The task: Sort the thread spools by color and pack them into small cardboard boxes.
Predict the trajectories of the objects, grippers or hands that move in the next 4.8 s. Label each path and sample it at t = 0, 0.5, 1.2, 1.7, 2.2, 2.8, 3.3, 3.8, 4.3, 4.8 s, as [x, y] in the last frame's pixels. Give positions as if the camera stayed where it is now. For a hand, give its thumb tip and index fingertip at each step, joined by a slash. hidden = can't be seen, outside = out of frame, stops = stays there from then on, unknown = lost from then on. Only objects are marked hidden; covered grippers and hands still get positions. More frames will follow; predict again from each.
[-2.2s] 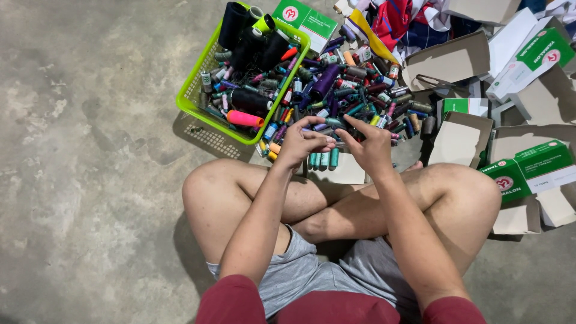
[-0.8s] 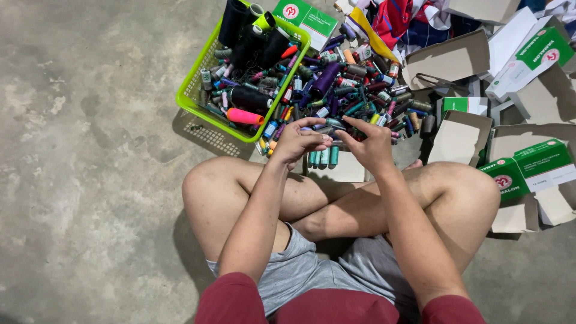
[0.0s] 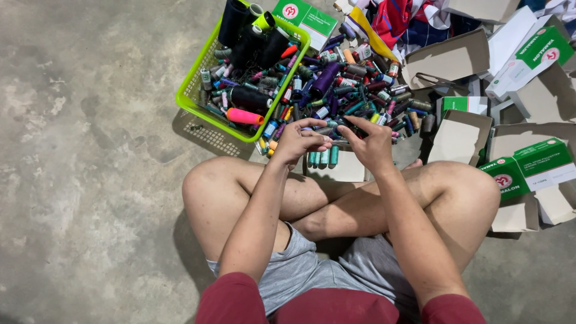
light teal thread spool: [335, 123] [334, 124] [334, 120] [340, 121] [348, 113] [338, 126] [337, 129] [338, 144] [339, 156] [339, 156]
red and black thread snips: hidden hidden [363, 125] [363, 108] [372, 115] [356, 130] [360, 122] hidden hidden hidden
left hand: [328, 141]/[328, 124] [327, 141]/[327, 125] [326, 141]/[326, 120] [333, 140]/[333, 120] [305, 118]/[306, 116] [333, 120]/[328, 116] [336, 136]/[337, 125] [324, 153]/[318, 155] [317, 152]/[313, 151] [322, 145]/[319, 139]
right hand: [340, 126]/[344, 117] [343, 126]/[343, 119] [343, 123]/[347, 114] [350, 116]/[350, 120] [355, 115]/[357, 113] [335, 134]/[339, 120] [344, 127]/[345, 121] [347, 147]/[350, 140] [350, 151]/[353, 143] [368, 139]/[367, 128]

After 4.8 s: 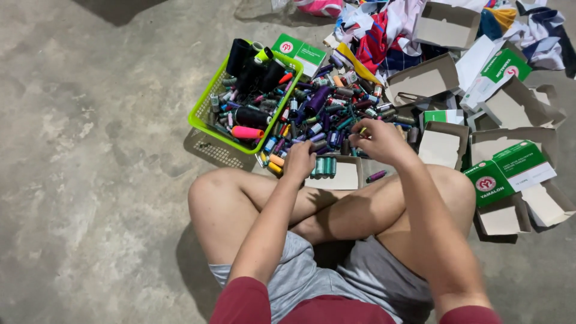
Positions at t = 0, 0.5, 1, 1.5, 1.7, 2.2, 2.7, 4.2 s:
red and black thread snips: hidden hidden hidden hidden hidden [345, 133] [349, 129] [395, 140]
gray thread spool: [319, 146] [320, 146] [326, 131] [328, 136] [328, 140] hidden hidden hidden
left hand: [314, 154]/[312, 149] [315, 154]/[313, 144] [319, 129]/[321, 126] [315, 135]/[312, 133] [323, 141]/[321, 137] [324, 142]/[322, 140] [332, 149]/[329, 148] [372, 137]/[369, 122]
right hand: [350, 140]/[350, 132] [335, 138]/[331, 135] [328, 134]/[326, 121] [333, 134]/[337, 132] [341, 139]/[346, 129] [345, 137]/[342, 133] [346, 132]/[347, 125] [385, 150]/[389, 133]

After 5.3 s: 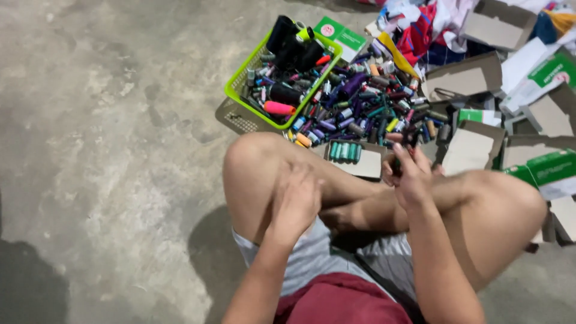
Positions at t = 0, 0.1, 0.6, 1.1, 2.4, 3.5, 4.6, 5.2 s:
red and black thread snips: [408, 144] [403, 140] [402, 113] hidden [426, 104] [419, 97] [403, 106] [432, 98]
large purple thread cone: [351, 86] [351, 86] [351, 86] [351, 86] [351, 86] [392, 101] [349, 81] [350, 84]
left hand: [321, 180]/[315, 171] [343, 178]/[344, 174] [356, 132]/[358, 128] [349, 142]/[352, 139] [427, 133]/[435, 106] [395, 105]/[394, 90] [363, 93]/[374, 75] [387, 90]/[391, 81]
right hand: [399, 145]/[390, 135] [391, 140]/[384, 135] [398, 118]/[388, 121] [377, 147]/[387, 146] [437, 84]/[421, 80] [406, 90]/[406, 98] [392, 108]/[392, 106] [423, 98]/[417, 97]

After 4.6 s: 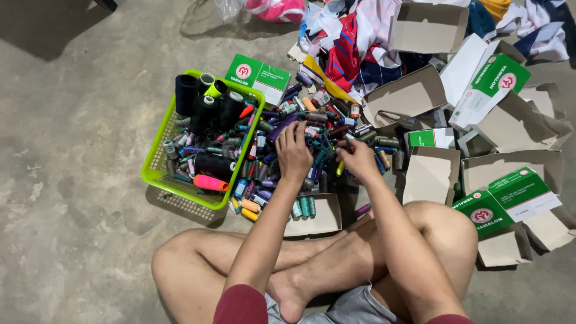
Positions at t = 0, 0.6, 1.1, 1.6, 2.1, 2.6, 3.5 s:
red and black thread snips: [347, 146] [376, 133] [349, 144] [345, 153] [347, 144] [326, 193] [316, 190]
dark teal thread spool: hidden hidden hidden hidden [285, 159] [299, 197] [287, 199]
left hand: [299, 144]/[304, 125] [326, 132]/[327, 120] [316, 135]/[315, 124] [316, 140]/[320, 132] [290, 171]/[289, 160] [294, 211]/[289, 188] [285, 204]/[281, 193]
right hand: [336, 152]/[336, 147] [366, 134]/[360, 132] [347, 151]/[344, 150] [344, 161]/[348, 158] [336, 152]/[336, 150] [306, 207]/[306, 194] [292, 203]/[292, 183]

